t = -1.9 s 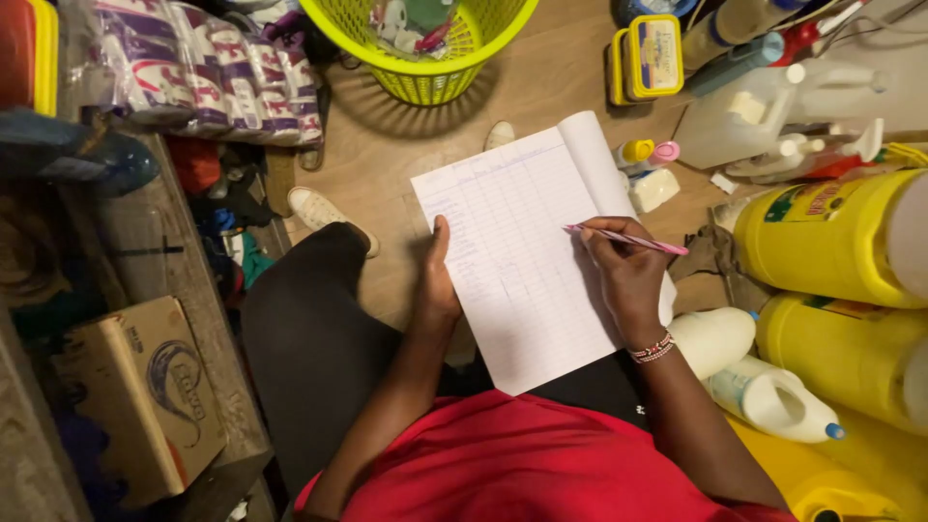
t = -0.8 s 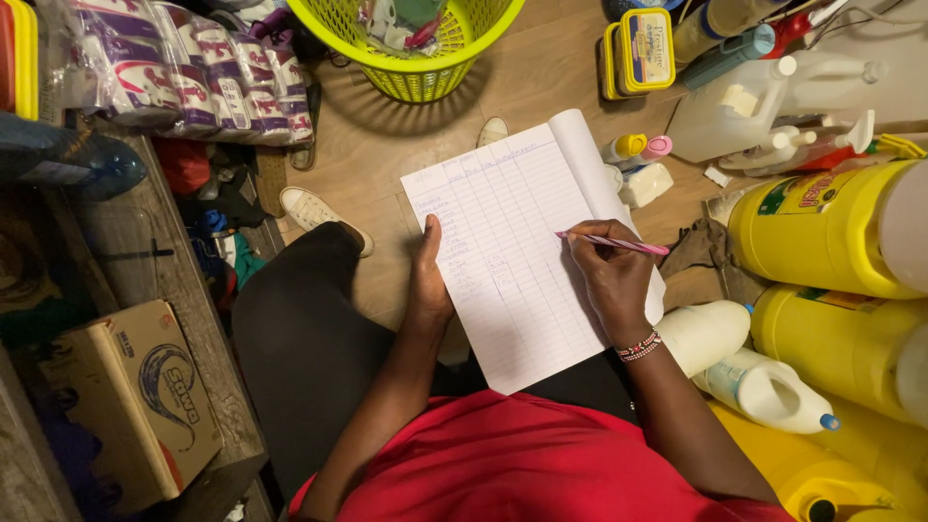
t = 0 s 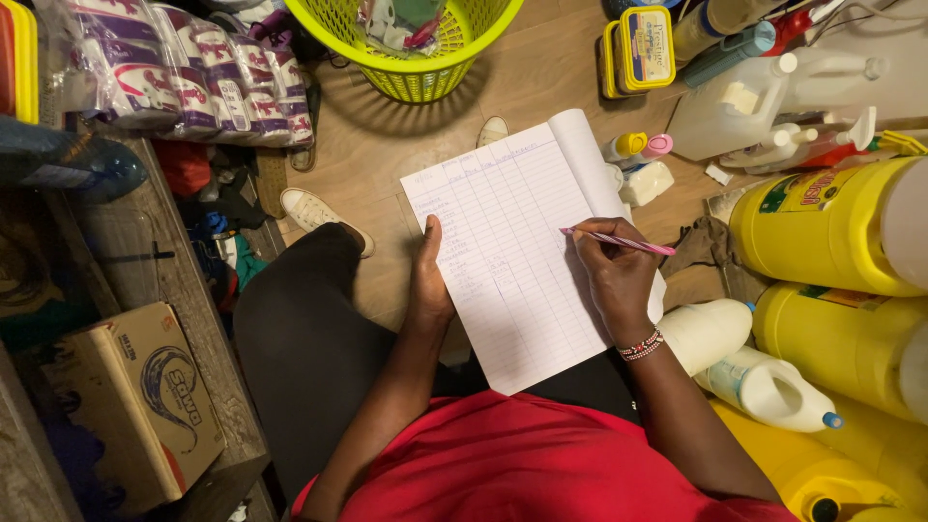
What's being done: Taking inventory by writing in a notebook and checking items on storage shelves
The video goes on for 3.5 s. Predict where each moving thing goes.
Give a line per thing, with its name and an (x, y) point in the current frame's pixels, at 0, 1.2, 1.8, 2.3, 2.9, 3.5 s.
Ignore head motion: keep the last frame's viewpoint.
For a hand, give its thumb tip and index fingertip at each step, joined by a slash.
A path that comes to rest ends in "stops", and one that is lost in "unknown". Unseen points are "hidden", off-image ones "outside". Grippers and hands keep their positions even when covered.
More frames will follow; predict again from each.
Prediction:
pink pen: (621, 241) (621, 241) (617, 243) (620, 244) (593, 252) (549, 257)
right hand: (574, 236)/(576, 230) (576, 234)/(578, 228) (574, 237)/(576, 233) (578, 237)/(579, 233) (543, 250)/(545, 242) (504, 248)/(510, 244)

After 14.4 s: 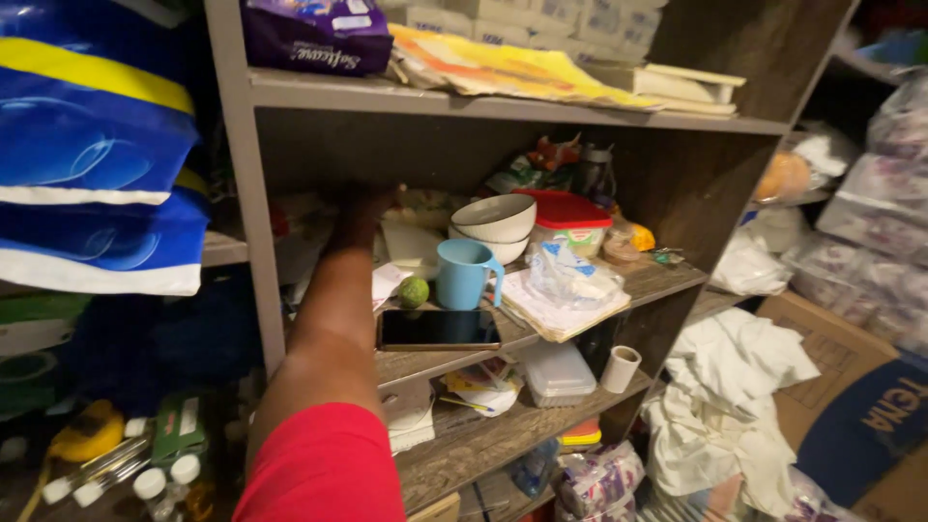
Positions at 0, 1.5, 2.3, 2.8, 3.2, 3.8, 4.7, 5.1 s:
left hand: (399, 168)/(395, 180) outside outside outside outside outside outside outside

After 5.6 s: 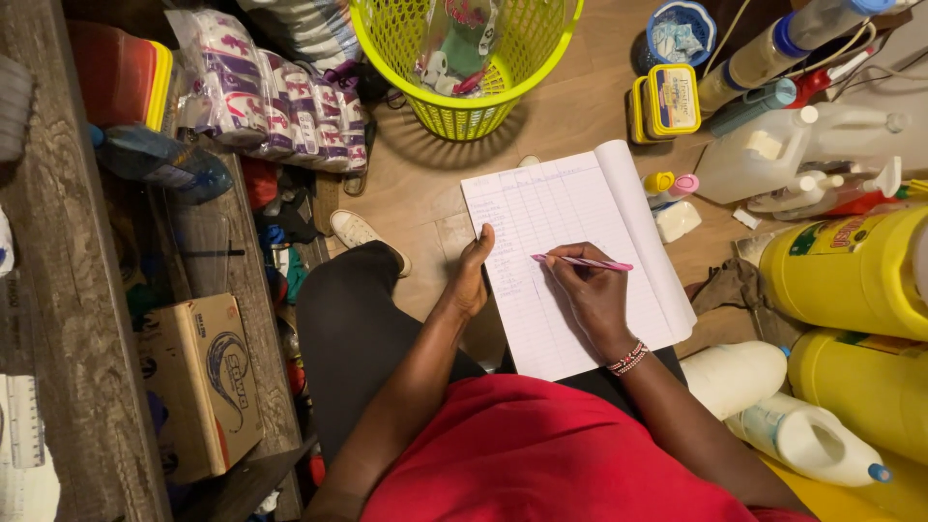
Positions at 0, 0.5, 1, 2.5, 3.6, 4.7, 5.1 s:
pink pen: (584, 262) (585, 261) (581, 261) (586, 262) (596, 258) (648, 247) (642, 246)
right hand: (547, 254)/(551, 250) (549, 251)/(553, 250) (547, 251)/(551, 251) (550, 249)/(553, 248) (561, 247)/(563, 248) (609, 236)/(611, 233) (603, 239)/(603, 236)

